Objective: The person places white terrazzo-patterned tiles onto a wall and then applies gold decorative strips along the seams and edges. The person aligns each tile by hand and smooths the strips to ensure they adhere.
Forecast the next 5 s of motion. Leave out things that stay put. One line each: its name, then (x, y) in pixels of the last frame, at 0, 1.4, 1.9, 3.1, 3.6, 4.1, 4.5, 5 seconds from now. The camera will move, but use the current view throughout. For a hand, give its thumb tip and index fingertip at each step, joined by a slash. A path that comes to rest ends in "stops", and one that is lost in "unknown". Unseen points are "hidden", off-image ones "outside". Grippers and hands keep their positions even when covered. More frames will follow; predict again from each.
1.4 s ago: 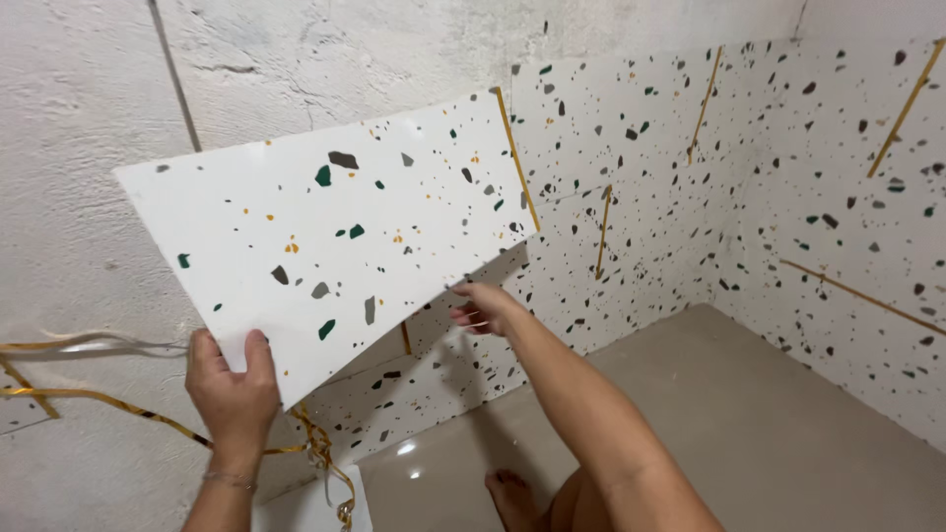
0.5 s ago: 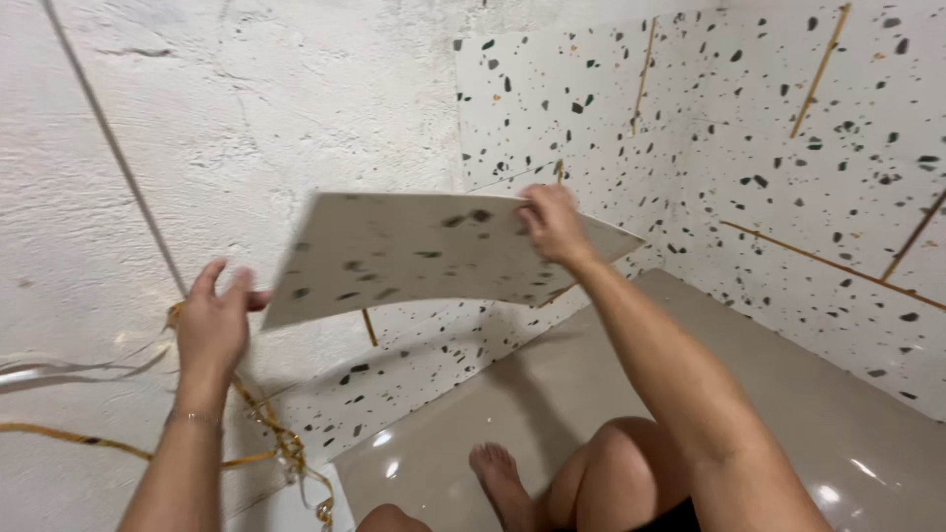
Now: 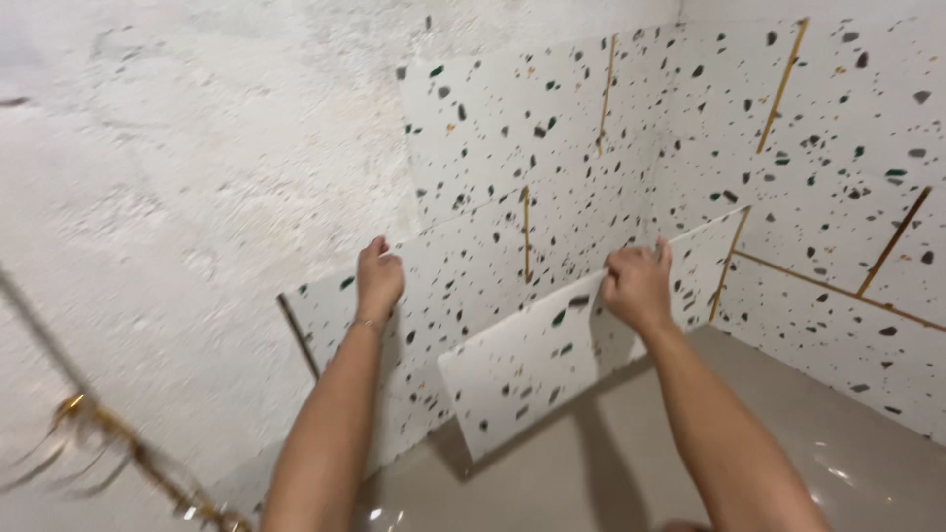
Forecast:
white terrazzo tile with gold edge strip: (599, 332) (602, 337) (600, 345) (587, 349) (574, 347) (563, 345) (563, 344) (554, 343)
white terrazzo tile: (517, 121) (536, 105) (564, 109) (596, 110) (577, 100) (512, 114) (500, 106) (508, 107)
left hand: (391, 257)/(381, 239) (491, 195)/(488, 201) (533, 199)/(525, 205) (589, 217)/(585, 202) (539, 221)/(534, 209) (409, 212)/(409, 175) (393, 210)/(389, 169) (399, 202)/(396, 167)
right hand: (615, 275)/(610, 273) (621, 301)/(620, 298) (621, 304)/(618, 301) (606, 312)/(603, 307) (599, 308)/(595, 306) (588, 307)/(586, 304) (583, 305)/(581, 303) (577, 306)/(575, 305)

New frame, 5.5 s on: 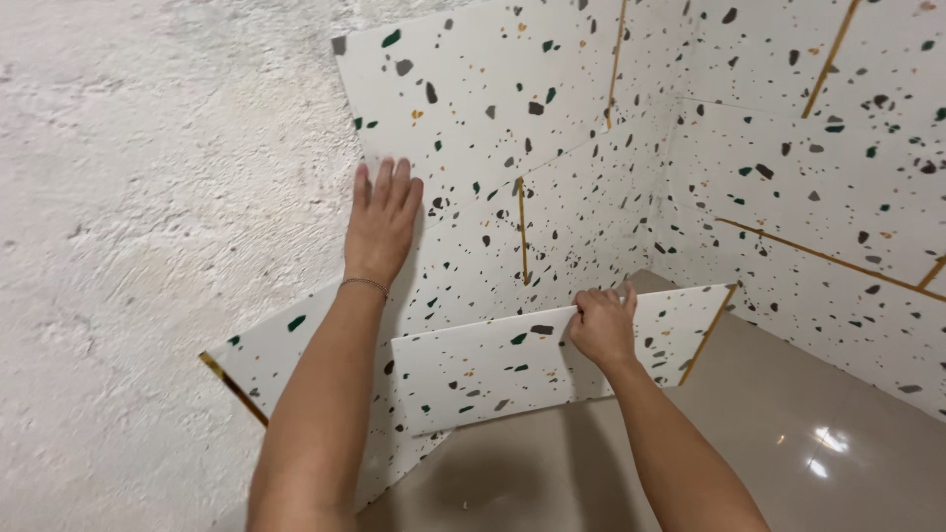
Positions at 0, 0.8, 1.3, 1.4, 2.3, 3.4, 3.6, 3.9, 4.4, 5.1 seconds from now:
white terrazzo tile with gold edge strip: (562, 359) (565, 346) (557, 319) (543, 331) (443, 235) (357, 275) (338, 281) (298, 283) (263, 286) (172, 298)
white terrazzo tile: (495, 89) (499, 92) (617, 103) stops
left hand: (400, 214)/(407, 183) (450, 210)/(455, 173) (477, 318)/(471, 311) (463, 326)/(455, 323) (143, 334)/(136, 329) outside outside outside outside outside
right hand: (583, 314)/(578, 311) (585, 307)/(580, 302) (568, 285)/(562, 282) (558, 285)/(549, 282) (537, 200)/(506, 97) (530, 139)/(534, 136) (508, 134)/(512, 131) (487, 136)/(489, 133) (467, 130)/(464, 127) (437, 152)/(438, 148)

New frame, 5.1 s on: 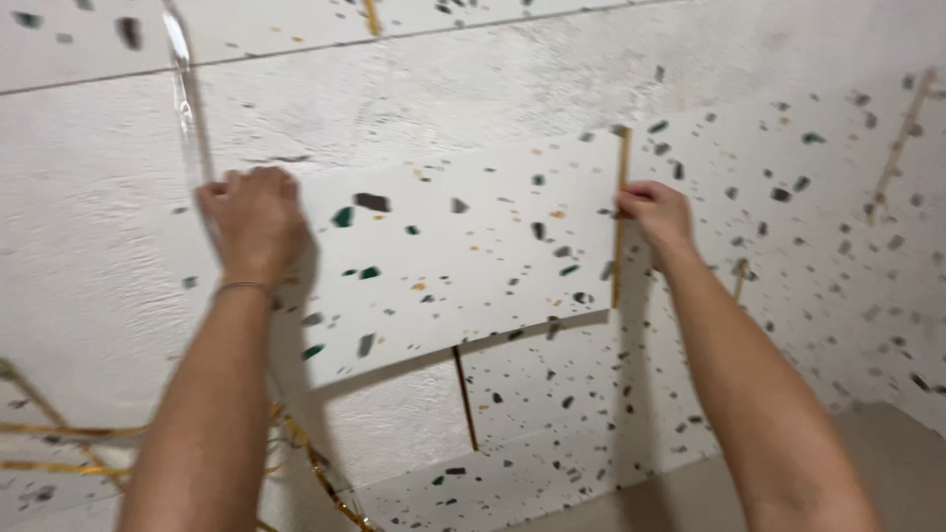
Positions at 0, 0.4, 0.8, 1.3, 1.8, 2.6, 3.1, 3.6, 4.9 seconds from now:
right hand: (620, 197)/(622, 194) (612, 191)/(615, 189) (613, 189)/(616, 188) (613, 187)/(616, 188) (615, 184)/(618, 186) (615, 184)/(615, 185) (634, 227)/(635, 229) (618, 275)/(619, 276) (617, 275)/(621, 278)

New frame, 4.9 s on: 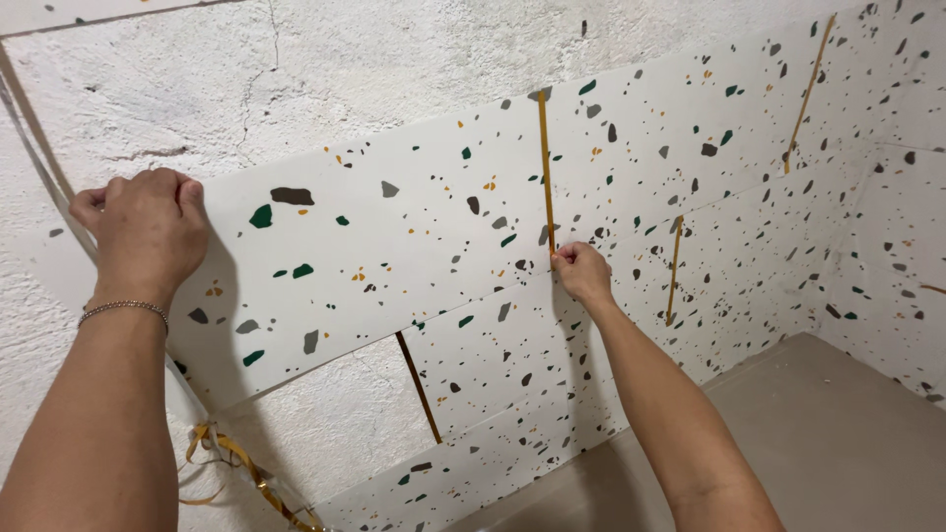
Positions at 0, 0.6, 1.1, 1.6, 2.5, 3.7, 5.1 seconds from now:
left hand: (192, 188)/(189, 205) (187, 189)/(185, 207) (187, 190)/(187, 207) (190, 190)/(189, 209) (193, 181)/(194, 198) (211, 175)/(205, 189) (249, 199)/(200, 184)
right hand: (556, 258)/(560, 260) (558, 239)/(570, 245) (522, 252)/(542, 217) (510, 269)/(544, 223) (517, 193)/(537, 150) (531, 309)/(548, 268) (440, 347)/(427, 309)

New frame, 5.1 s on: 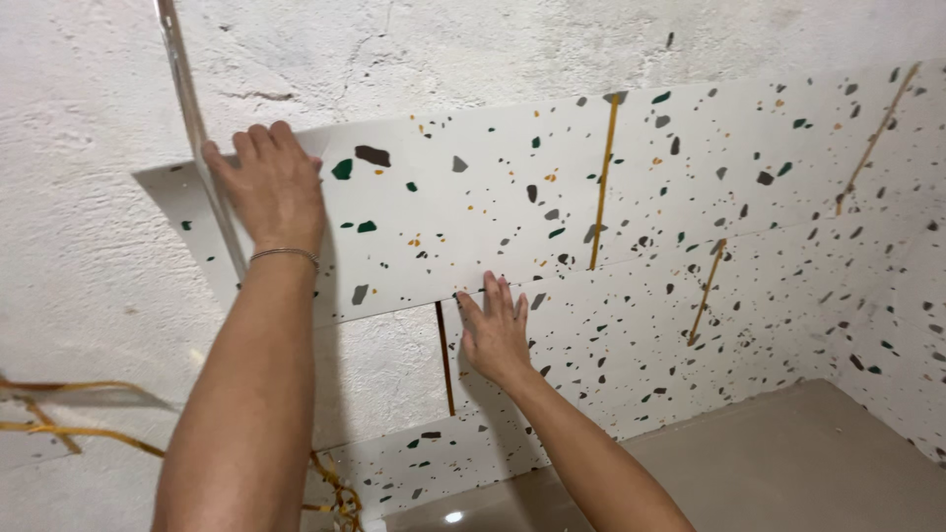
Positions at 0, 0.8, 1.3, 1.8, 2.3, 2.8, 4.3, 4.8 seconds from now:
white terrazzo tile with gold edge strip: (406, 211) (398, 208) (371, 221) (387, 227) (393, 233) (391, 224) stops
left hand: (316, 164)/(274, 144) (400, 248)/(401, 233) (400, 302)/(403, 285) (289, 256)/(257, 249) (239, 205)/(198, 163) (411, 300)/(398, 282) (439, 343)/(415, 330) (421, 347)/(412, 335)
right hand: (470, 333)/(462, 294) (476, 327)/(475, 293) (496, 320)/(508, 290) (485, 328)/(491, 298) (472, 334)/(476, 299) (462, 337)/(465, 303) (541, 421)/(545, 417) (550, 423)/(555, 420)

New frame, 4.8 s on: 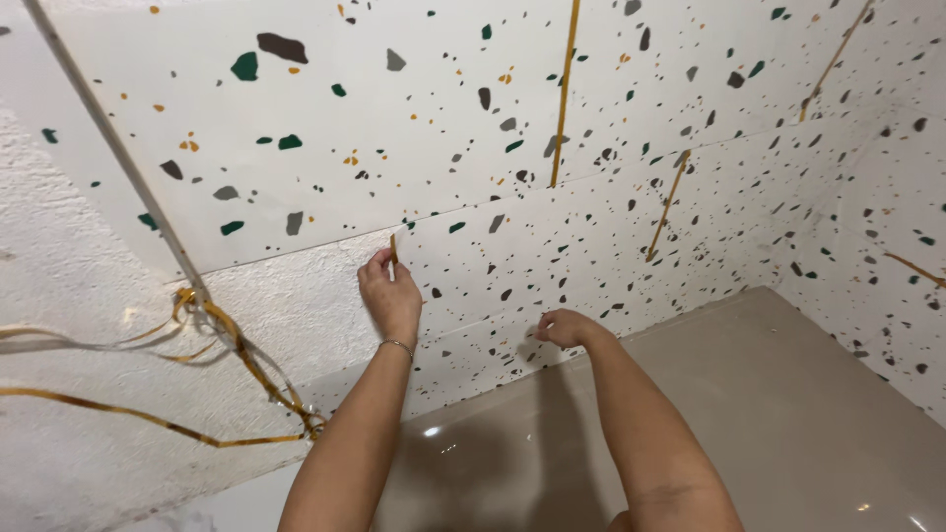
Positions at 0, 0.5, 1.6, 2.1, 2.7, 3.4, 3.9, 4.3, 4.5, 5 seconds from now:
left hand: (400, 264)/(390, 252) (392, 304)/(379, 290) (395, 241)/(379, 228) (394, 233)/(391, 235) (390, 241)/(388, 242) (388, 243)/(387, 244) (390, 247)/(380, 231) (391, 243)/(387, 240) stops
right hand: (537, 337)/(543, 334) (533, 328)/(537, 324) (503, 337)/(497, 324) (513, 308)/(500, 287) (425, 257)/(403, 238) (414, 252)/(407, 237) (401, 235)/(413, 238) stops

